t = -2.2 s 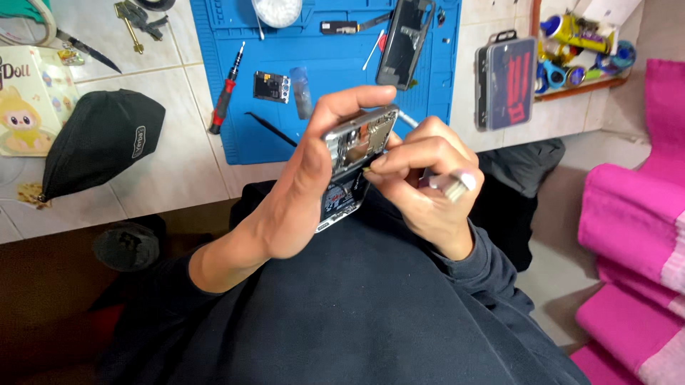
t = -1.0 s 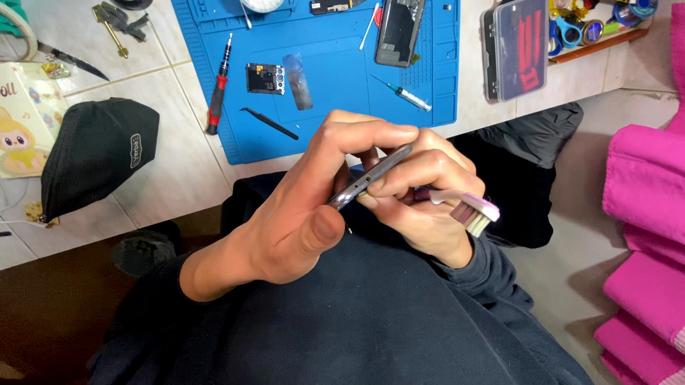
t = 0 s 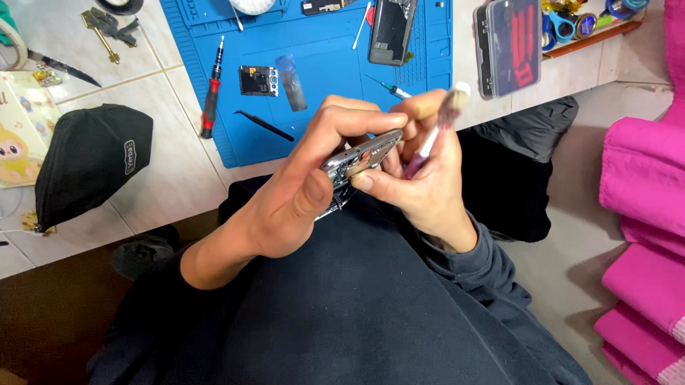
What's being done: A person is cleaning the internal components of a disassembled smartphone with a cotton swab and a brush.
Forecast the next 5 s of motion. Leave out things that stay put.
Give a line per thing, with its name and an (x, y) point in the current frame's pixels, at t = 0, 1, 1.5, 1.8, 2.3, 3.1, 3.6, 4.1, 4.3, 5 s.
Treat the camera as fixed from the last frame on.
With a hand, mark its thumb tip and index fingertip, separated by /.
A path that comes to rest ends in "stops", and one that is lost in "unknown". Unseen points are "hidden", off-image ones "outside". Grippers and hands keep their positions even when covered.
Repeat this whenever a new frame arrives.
opened smartphone: (353, 171) (342, 158) (339, 156) (337, 158) (325, 146) (316, 129) (328, 115) (340, 113) (344, 115) (331, 115)
purple and white toothbrush: (426, 148) (384, 124) (378, 114) (377, 119) (405, 130) (397, 133) (392, 124) (400, 129) (405, 132) (399, 114)
left hand: (314, 177)/(392, 125) (296, 101)/(367, 78) (296, 103)/(368, 100) (286, 111)/(361, 86) (272, 99)/(341, 72) (249, 85)/(318, 57) (299, 66)/(297, 10) (356, 121)/(337, 84) (354, 126)/(338, 83) (332, 138)/(327, 73)
right hand: (356, 175)/(406, 124) (349, 138)/(348, 92) (342, 133)/(323, 89) (342, 142)/(342, 90) (348, 154)/(380, 92) (345, 151)/(374, 135) (353, 126)/(364, 134) (358, 130)/(359, 119) (366, 138)/(372, 134) (373, 120)/(385, 122)

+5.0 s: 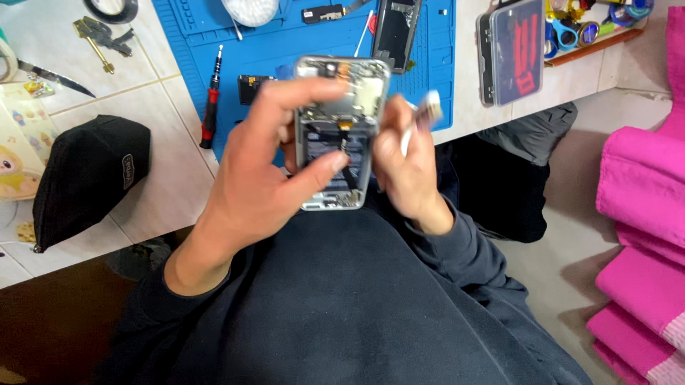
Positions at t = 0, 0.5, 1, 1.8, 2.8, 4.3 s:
opened smartphone: (338, 133) (244, 99) (326, 139) (338, 153) (338, 164) (330, 157)
purple and white toothbrush: (409, 137) (347, 106) (295, 48) stops
left hand: (339, 157)/(336, 95) (267, 116)/(220, 47) (330, 162)/(315, 122) (337, 160)/(299, 110) (345, 178)/(289, 55) (342, 156)/(317, 48)
right hand: (381, 139)/(391, 136) (343, 109)/(348, 73) (371, 143)/(353, 130) (371, 170)/(377, 156) (372, 180)/(377, 167) (363, 180)/(372, 164)

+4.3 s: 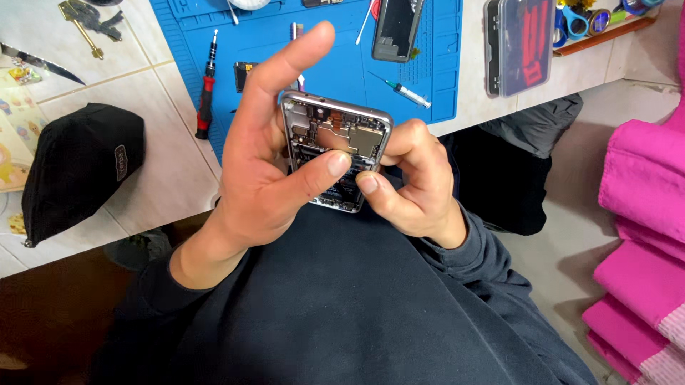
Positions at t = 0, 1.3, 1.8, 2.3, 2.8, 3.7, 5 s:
opened smartphone: (333, 152) (324, 164) (332, 146) (335, 146) (334, 140) (336, 154) (345, 155)
left hand: (347, 152)/(320, 35) (227, 139)/(348, 66) (267, 83)/(362, 46) (282, 106)/(366, 52) (273, 110)/(350, 47) (287, 153)/(358, 60) (317, 217)/(375, 94)
right hand: (367, 175)/(375, 159) (366, 168)/(393, 136) (343, 172)/(358, 136) (349, 153)/(359, 120) (353, 148)/(387, 114) (354, 168)/(370, 165) (358, 174)/(371, 169)

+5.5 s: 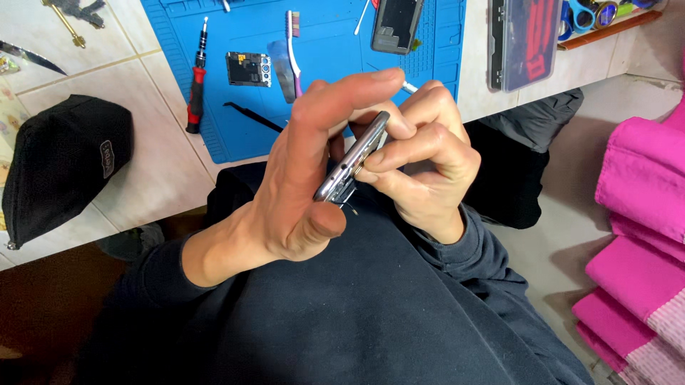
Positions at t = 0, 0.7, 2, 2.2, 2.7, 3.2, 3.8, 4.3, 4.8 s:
opened smartphone: (351, 160) (356, 158) (357, 161) (358, 161) (361, 158) (362, 159) (346, 150) (339, 144) (341, 145)
left hand: (325, 226)/(381, 81) (334, 223)/(386, 84) (341, 183)/(398, 75) (338, 176)/(399, 74) (346, 183)/(403, 77) (348, 179)/(402, 75) (273, 90)/(371, 46) (297, 86)/(361, 41) (309, 76)/(364, 42)
right hand: (357, 168)/(379, 164) (361, 168)/(376, 97) (363, 160)/(381, 45) (368, 159)/(383, 48) (364, 159)/(383, 47) (364, 160)/(382, 49) (391, 146)/(425, 50) (337, 142)/(350, 131) (342, 140)/(349, 129)

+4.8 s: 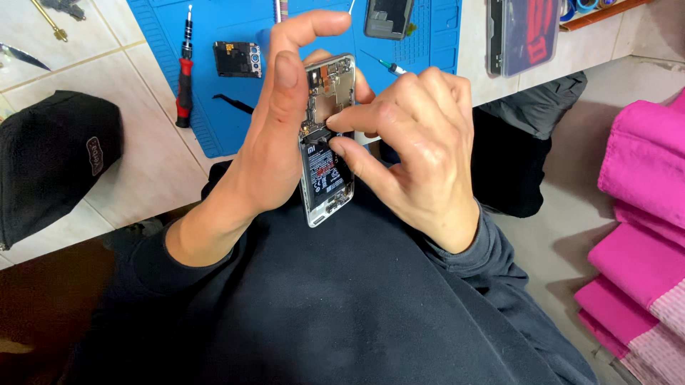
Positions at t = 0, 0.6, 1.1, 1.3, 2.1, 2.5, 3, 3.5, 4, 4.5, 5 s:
opened smartphone: (326, 139) (331, 145) (329, 143) (333, 144) (312, 112) (312, 112) (327, 125) (343, 145) stops
left hand: (285, 66)/(350, 28) (296, 70)/(363, 38) (280, 65)/(356, 24) (286, 70)/(359, 22) (234, 28)/outside (232, 30)/outside (246, 39)/(367, 26) (293, 98)/(398, 64) (292, 95)/(395, 56) (294, 104)/(394, 54) (300, 112)/(394, 60)
right hand: (330, 134)/(338, 121) (331, 137)/(342, 128) (331, 145)/(343, 126) (333, 143)/(348, 127) (382, 157)/(378, 120) (383, 152)/(379, 116) (362, 150)/(372, 130) (344, 137)/(339, 133) (351, 137)/(342, 100) (350, 132)/(349, 108) (352, 136)/(348, 113)

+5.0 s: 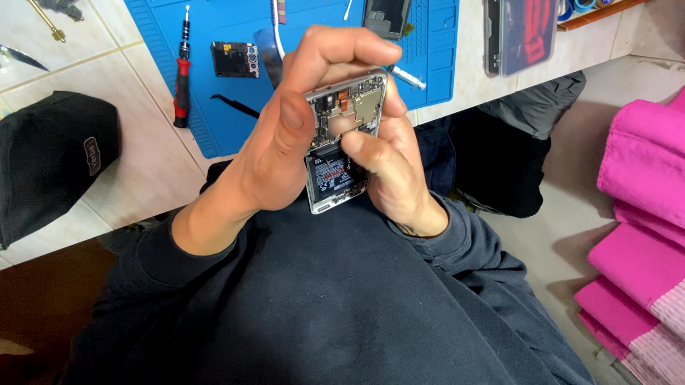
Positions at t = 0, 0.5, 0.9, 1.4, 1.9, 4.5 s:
opened smartphone: (341, 141) (341, 143) (328, 142) (331, 146) (366, 76) (314, 60)
left hand: (290, 106)/(389, 56) (292, 108)/(388, 56) (253, 66)/(369, 48) (255, 60)/(373, 46) (296, 43)/(331, 8) (476, 191)/(480, 188)
right hand: (347, 133)/(344, 111) (350, 134)/(346, 111) (355, 132)/(312, 118) (364, 136)/(325, 106) (401, 81)/(384, 72) outside

